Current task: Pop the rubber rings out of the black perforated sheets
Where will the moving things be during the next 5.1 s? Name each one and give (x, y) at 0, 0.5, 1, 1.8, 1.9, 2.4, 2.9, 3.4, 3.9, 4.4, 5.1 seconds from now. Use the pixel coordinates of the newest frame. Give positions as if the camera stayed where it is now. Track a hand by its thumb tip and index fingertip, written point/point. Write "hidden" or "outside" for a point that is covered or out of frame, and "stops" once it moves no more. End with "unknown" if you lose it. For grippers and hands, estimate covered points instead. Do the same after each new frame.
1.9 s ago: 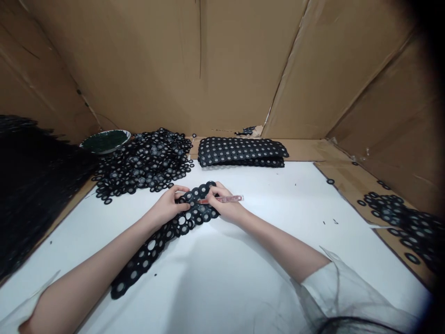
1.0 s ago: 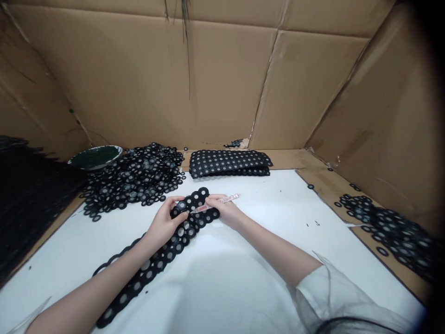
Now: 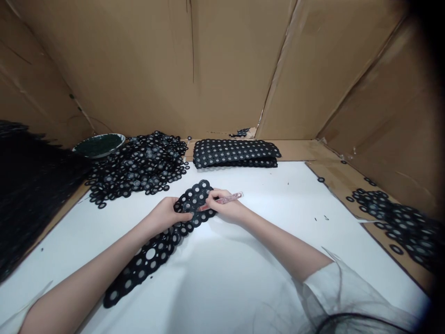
black perforated rubber sheet: (161, 244) (166, 250) (165, 246) (163, 256) (162, 255) (160, 249) (159, 251) (160, 251) (161, 244) (166, 247) (168, 247)
pink pointed hand tool: (221, 201) (212, 218) (220, 199) (214, 209) (214, 210) (224, 195) (223, 205) (222, 201) (228, 192) (224, 201) (225, 196)
left hand: (194, 215)/(193, 212) (194, 212)/(187, 218) (195, 208)/(194, 204) (192, 214)/(187, 203) (192, 215)/(191, 205) (195, 213)/(195, 210) (194, 211)/(193, 212) (195, 217)/(194, 215) (196, 210)/(198, 206) (195, 203)/(196, 201) (198, 205)/(197, 204)
right hand: (207, 199)/(212, 208) (199, 206)/(201, 211) (204, 199)/(208, 208) (203, 204)/(209, 212) (202, 204)/(209, 212) (208, 192)/(213, 200) (205, 204)/(210, 208) (208, 196)/(212, 203) (213, 191)/(218, 198) (208, 195)/(212, 203) (210, 190)/(215, 198)

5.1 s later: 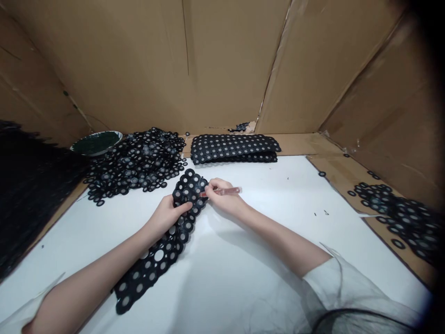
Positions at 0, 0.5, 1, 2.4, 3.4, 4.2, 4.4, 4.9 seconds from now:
pink pointed hand tool: (222, 192) (223, 190) (215, 210) (221, 188) (222, 194) (224, 192) (223, 196) (222, 196)
right hand: (207, 186)/(212, 195) (208, 182)/(215, 192) (199, 199)/(204, 204) (207, 184)/(211, 195) (207, 185)/(210, 196) (209, 185)/(210, 195) (207, 190)/(209, 198) (203, 190)/(206, 197)

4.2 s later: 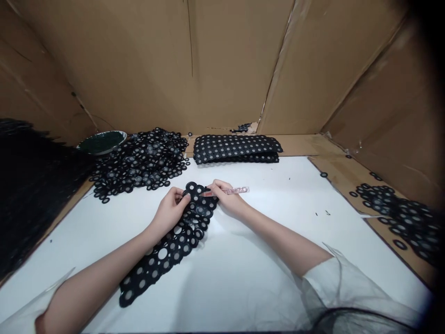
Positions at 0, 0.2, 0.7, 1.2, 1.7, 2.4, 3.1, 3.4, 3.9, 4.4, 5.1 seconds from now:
pink pointed hand tool: (226, 191) (225, 195) (225, 195) (222, 192) (221, 197) (226, 195) (221, 204) (218, 204) (222, 205) (224, 196) (218, 206)
left hand: (192, 196)/(189, 197) (197, 200)/(196, 198) (195, 199)/(193, 199) (189, 192)/(183, 203) (191, 193)/(184, 205) (187, 193)/(182, 205) (193, 195)/(192, 197) (191, 197)/(188, 200) (193, 195)/(192, 195) (188, 192)/(187, 193) (197, 201)/(194, 204)
right hand: (212, 184)/(213, 194) (210, 188)/(212, 197) (206, 189)/(209, 196) (207, 183)/(206, 193) (205, 187)/(206, 197) (211, 185)/(206, 193) (203, 192)/(198, 195) (201, 191)/(198, 195) (206, 192)/(204, 199) (206, 189)/(210, 198) (200, 196)/(201, 203)

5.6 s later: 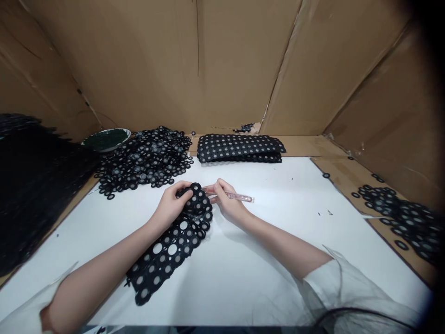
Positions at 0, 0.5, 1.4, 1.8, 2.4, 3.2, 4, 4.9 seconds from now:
black perforated rubber sheet: (175, 243) (179, 246) (179, 258) (183, 245) (185, 245) (186, 245) (185, 246) (180, 251)
pink pointed hand tool: (230, 195) (219, 203) (218, 214) (235, 200) (236, 203) (235, 207) (237, 194) (238, 192)
left hand: (195, 191)/(197, 189) (199, 193)/(198, 196) (208, 207)/(206, 207) (198, 195)/(195, 200) (201, 196)/(197, 200) (201, 196)/(198, 202) (195, 195)/(191, 184) (156, 165)/(164, 163)
right hand: (215, 183)/(213, 194) (204, 190)/(207, 198) (209, 187)/(209, 194) (220, 185)/(219, 197) (219, 189)/(221, 201) (215, 194)/(211, 201) (233, 184)/(232, 185) (213, 206)/(216, 205)

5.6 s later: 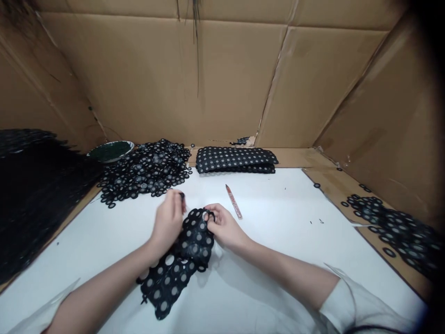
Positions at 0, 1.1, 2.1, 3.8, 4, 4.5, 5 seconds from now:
black perforated rubber sheet: (180, 260) (183, 264) (182, 259) (189, 243) (200, 234) (231, 224) (222, 213)
small black rubber rings: (181, 196) (193, 212) (166, 192) (172, 191) hidden hidden hidden
left hand: (179, 195)/(184, 198) (197, 216)/(198, 217) (174, 197)/(179, 199) (172, 197)/(172, 194) (193, 234)/(192, 224) (220, 196)/(223, 196) (253, 235)/(243, 238)
right hand: (206, 226)/(205, 215) (207, 230)/(208, 216) (206, 219)/(207, 228) (230, 191)/(226, 196) (242, 186)/(238, 191) (255, 219)/(253, 225) (252, 234)/(247, 240)

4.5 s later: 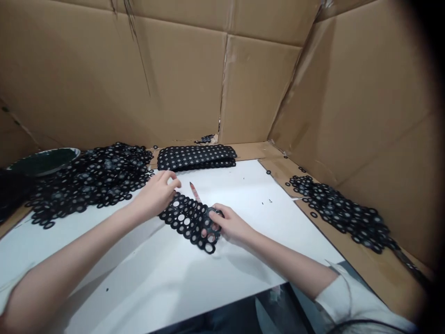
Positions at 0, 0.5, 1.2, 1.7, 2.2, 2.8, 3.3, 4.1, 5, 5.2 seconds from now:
black perforated rubber sheet: (188, 219) (178, 210) (184, 213) (186, 225) (184, 218) (188, 226) (188, 219) stops
left hand: (176, 194)/(180, 194) (208, 224)/(201, 229) (196, 220)/(192, 229) (185, 207)/(184, 217) (202, 223)/(197, 232) (187, 206)/(182, 222) (190, 219)/(187, 231) (188, 218)/(186, 234) (190, 239)/(185, 246) (194, 242)/(188, 249)
right hand: (209, 210)/(210, 216) (207, 224)/(203, 231) (206, 222)/(210, 231) (208, 241)/(210, 237) (204, 234)/(201, 237) (204, 232)/(206, 238) (205, 242)/(205, 236) (202, 237)/(207, 229) (202, 245)/(209, 226) (200, 244)/(210, 227)

